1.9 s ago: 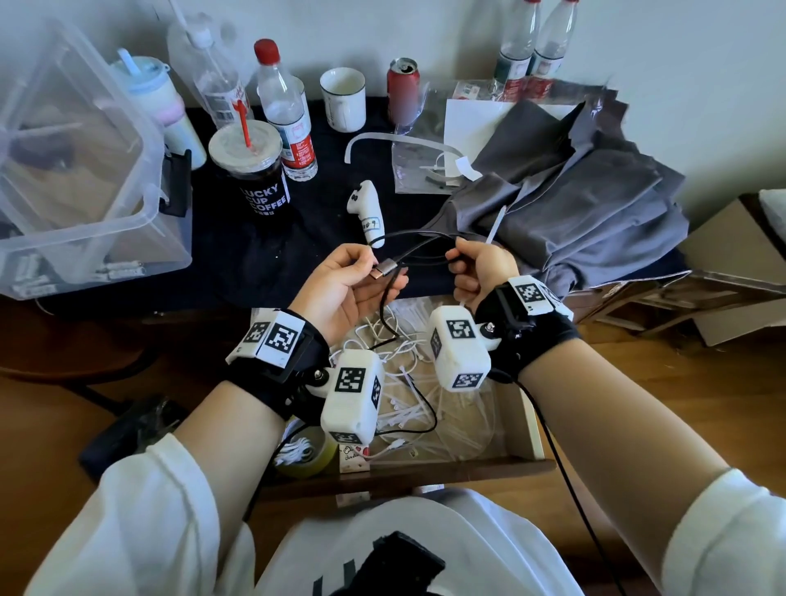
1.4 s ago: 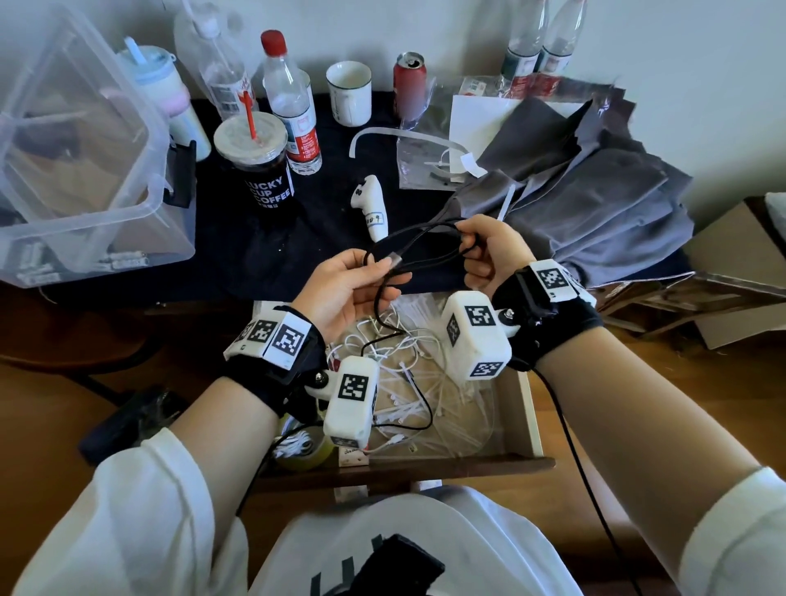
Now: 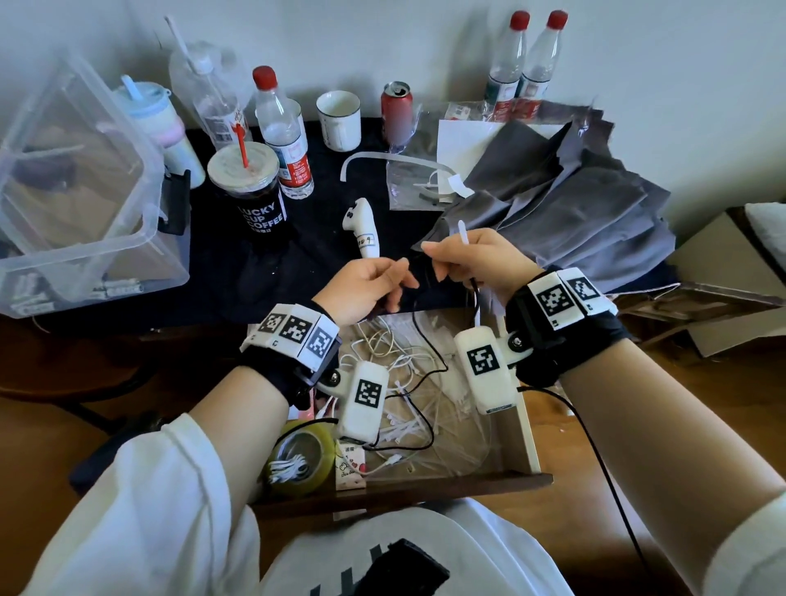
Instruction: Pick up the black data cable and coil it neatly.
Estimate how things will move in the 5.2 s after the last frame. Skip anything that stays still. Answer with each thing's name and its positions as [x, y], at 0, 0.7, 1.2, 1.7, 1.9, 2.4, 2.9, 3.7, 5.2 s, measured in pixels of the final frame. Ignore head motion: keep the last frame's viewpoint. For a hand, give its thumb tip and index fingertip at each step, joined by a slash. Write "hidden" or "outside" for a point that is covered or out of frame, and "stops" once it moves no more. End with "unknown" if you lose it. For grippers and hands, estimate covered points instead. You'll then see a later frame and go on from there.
black data cable: [413, 261] [415, 250] [393, 224] [374, 287] [389, 284] [406, 253] [393, 266] stops
white zip tie: [470, 268] [483, 256] [453, 304] [440, 322] [452, 299] [460, 256] [455, 262] [468, 240] [465, 263]
left hand: [406, 262]/[416, 284] [410, 251]/[406, 284] [352, 197]/[388, 186] [365, 225]/[377, 213] [391, 240]/[405, 248] [405, 242]/[406, 270] [402, 230]/[423, 280] [406, 234]/[420, 275] [402, 260]/[426, 270]
right hand: [422, 244]/[443, 275] [436, 231]/[442, 239] [420, 282]/[406, 286] [381, 321]/[373, 319] [393, 284]/[389, 287] [399, 259]/[421, 243] [395, 258]/[397, 253] [401, 228]/[415, 220] [404, 253]/[411, 247]

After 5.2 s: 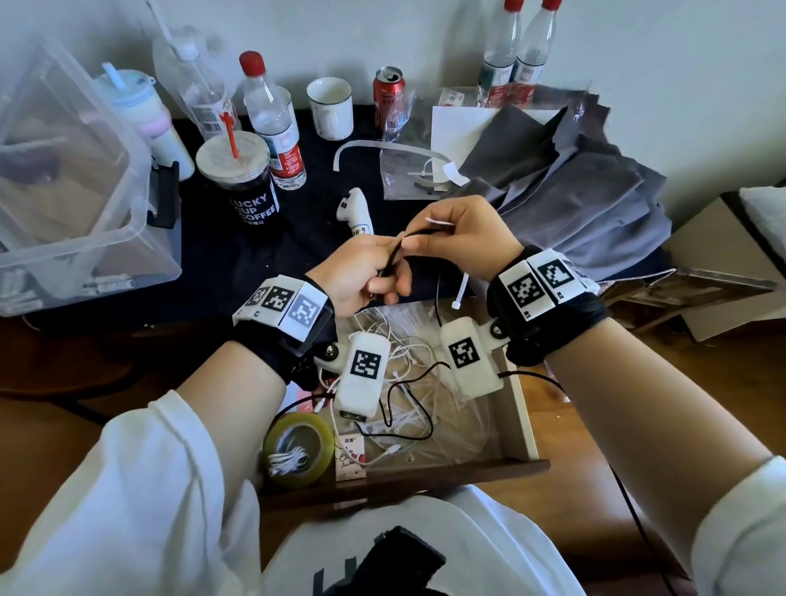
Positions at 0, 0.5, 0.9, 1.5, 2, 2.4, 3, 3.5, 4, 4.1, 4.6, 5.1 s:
black data cable: [393, 256] [394, 227] [376, 242] [372, 274] [398, 260] [376, 241] [374, 276] [394, 260] [359, 232] [361, 234] [386, 275] [397, 230]
white zip tie: [462, 252] [475, 255] [423, 274] [423, 268] [466, 235] [442, 281] [429, 262] [453, 236] [430, 287] [421, 288] [448, 241] [455, 265]
left hand: [397, 250]/[422, 260] [376, 184]/[417, 183] [352, 183]/[383, 180] [386, 234]/[401, 251] [395, 236]/[413, 284] [351, 173]/[395, 166] [388, 252]/[395, 257] [392, 222]/[427, 280] [346, 177]/[377, 173] [354, 188]/[376, 188] [395, 236]/[410, 285] [386, 202]/[420, 218]
right hand: [400, 243]/[406, 237] [430, 228]/[415, 230] [383, 279]/[376, 281] [378, 283]/[378, 281] [414, 245]/[434, 246] [400, 255]/[385, 277] [384, 277]/[388, 271] [406, 237]/[411, 241] [398, 290]/[389, 291] [387, 293]/[380, 293] [398, 261]/[411, 258] [424, 253]/[408, 251]

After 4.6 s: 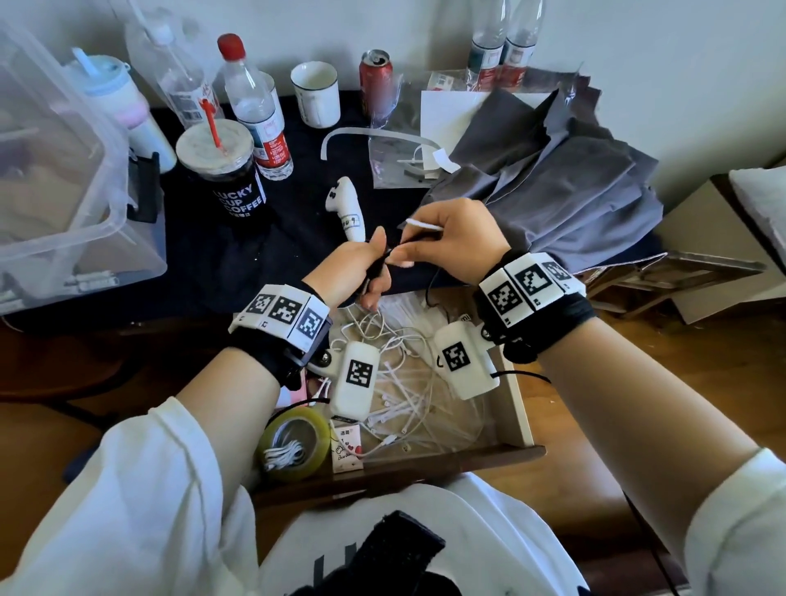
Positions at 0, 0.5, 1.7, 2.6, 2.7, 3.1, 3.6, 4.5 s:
black data cable: [377, 265] [387, 220] [387, 251] [358, 223] [357, 224] [360, 251] [373, 288] [377, 255]
white zip tie: [440, 230] [448, 254] [462, 235] [423, 300] [427, 301] [423, 307] [438, 257] [433, 266]
left hand: [385, 226]/[402, 276] [375, 190]/[410, 207] [378, 208]/[402, 268] [367, 199]/[382, 210] [368, 202]/[380, 214] [371, 219]/[383, 238] [384, 234]/[402, 300] [344, 184]/[369, 251]
right hand: [388, 251]/[402, 248] [416, 242]/[399, 241] [412, 232]/[416, 239] [373, 306]/[371, 296] [371, 303]/[379, 302] [369, 320]/[361, 314] [379, 276]/[392, 276] [389, 243]/[394, 258]

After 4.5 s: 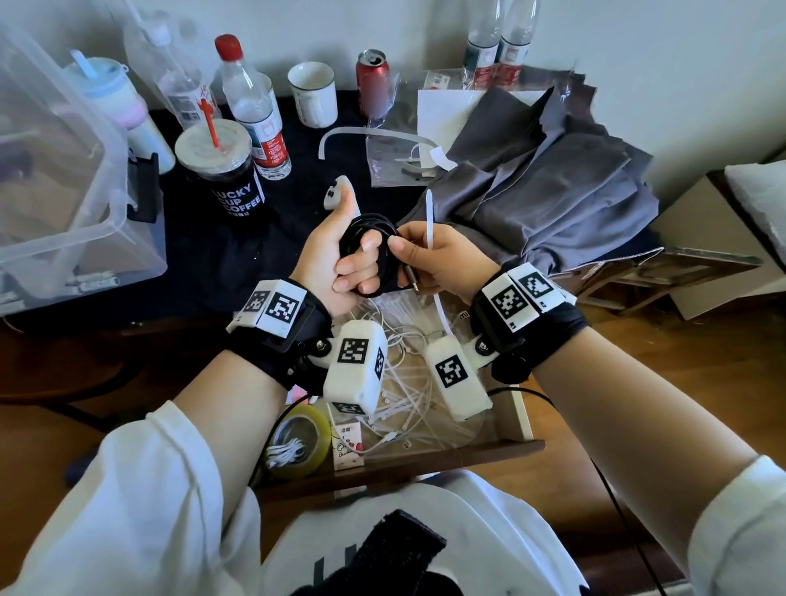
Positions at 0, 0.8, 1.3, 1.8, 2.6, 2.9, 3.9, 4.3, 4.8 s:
black data cable: [375, 249] [371, 245] [382, 257] [362, 245] [384, 261] [391, 264] [337, 247] [355, 243] [344, 227]
white zip tie: [431, 261] [444, 244] [443, 249] [438, 238] [429, 235] [436, 233] [434, 218] [381, 241] [378, 237]
left hand: [342, 180]/[367, 245] [397, 220]/[424, 232] [401, 205]/[425, 238] [406, 252]/[395, 242] [426, 292]/[425, 255] [420, 288]/[421, 291] [371, 259]/[345, 270] [392, 259]/[389, 266] [371, 252]/[383, 249]
right hand: [387, 239]/[392, 253] [393, 232]/[394, 235] [386, 250]/[407, 210] [384, 207]/[386, 223] [373, 219]/[396, 246] [376, 218]/[402, 241] [454, 202]/[440, 225] [398, 224]/[394, 251] [390, 221]/[387, 243]

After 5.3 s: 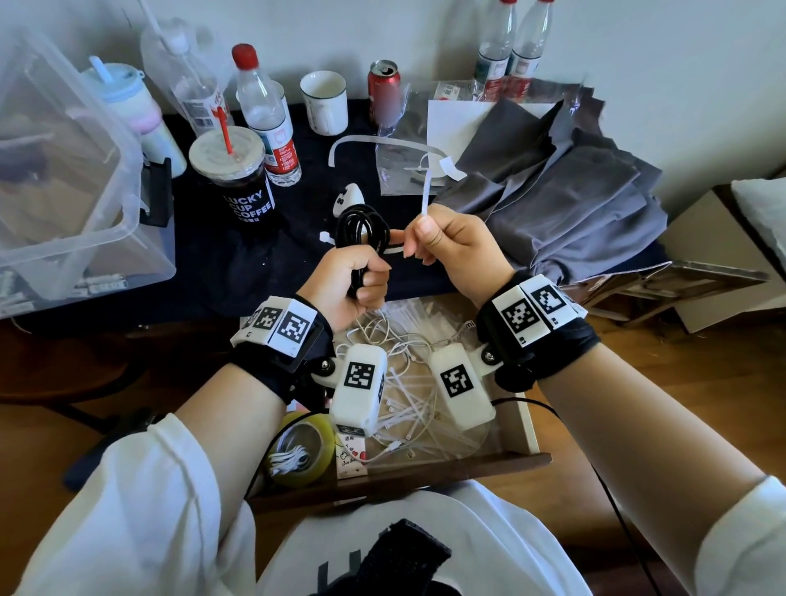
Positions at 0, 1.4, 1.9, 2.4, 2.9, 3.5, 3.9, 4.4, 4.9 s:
black data cable: [361, 238] [385, 239] [380, 242] [386, 242] [389, 244] [387, 257] [397, 283] [397, 290] [408, 295]
white zip tie: [395, 249] [373, 245] [386, 244] [380, 250] [381, 249] [377, 251] [405, 292] [412, 307] [404, 301]
left hand: [382, 267]/[395, 272] [386, 277]/[391, 273] [384, 278]/[384, 275] [394, 277]/[392, 279] [395, 268]/[392, 275] [394, 269]/[390, 272] [396, 290]/[388, 287] [401, 296]/[384, 296] [396, 306]/[385, 314]
right hand: [415, 213]/[407, 248] [382, 243]/[425, 275] [399, 245]/[408, 271] [395, 251]/[403, 277] [399, 251]/[409, 275] [376, 248]/[396, 271] [379, 266]/[383, 274] [383, 272]/[395, 275] [383, 268]/[390, 270]

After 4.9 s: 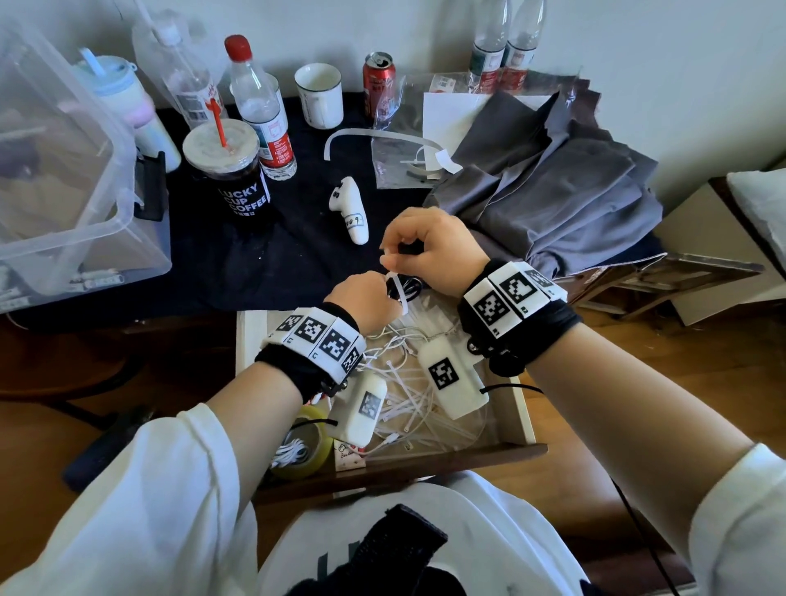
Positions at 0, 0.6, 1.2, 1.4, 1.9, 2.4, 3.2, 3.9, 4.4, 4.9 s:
black data cable: [404, 286] [373, 256] [375, 251] [381, 255] [377, 247] [388, 217] [370, 223] [380, 219] [400, 235] [399, 243]
white zip tie: [399, 292] [374, 270] [404, 266] [417, 283] [415, 256] [411, 215] [403, 215] [407, 226] [413, 238] [411, 246]
left hand: [392, 298]/[381, 305] [376, 295]/[381, 291] [402, 234]/[397, 263] [405, 225]/[401, 266] [411, 235]/[407, 251] [426, 198]/[458, 204] [373, 211]/[404, 214] [371, 220]/[399, 226] [396, 241]/[411, 236] [398, 251]/[412, 244]
right hand: [378, 259]/[385, 260] [390, 252]/[398, 254] [406, 248]/[416, 252] [391, 267]/[408, 281] [401, 249]/[419, 266] [426, 217]/[462, 228] [455, 199]/[425, 193] [411, 176]/[438, 210] [415, 220]/[450, 223] [414, 235]/[449, 234]

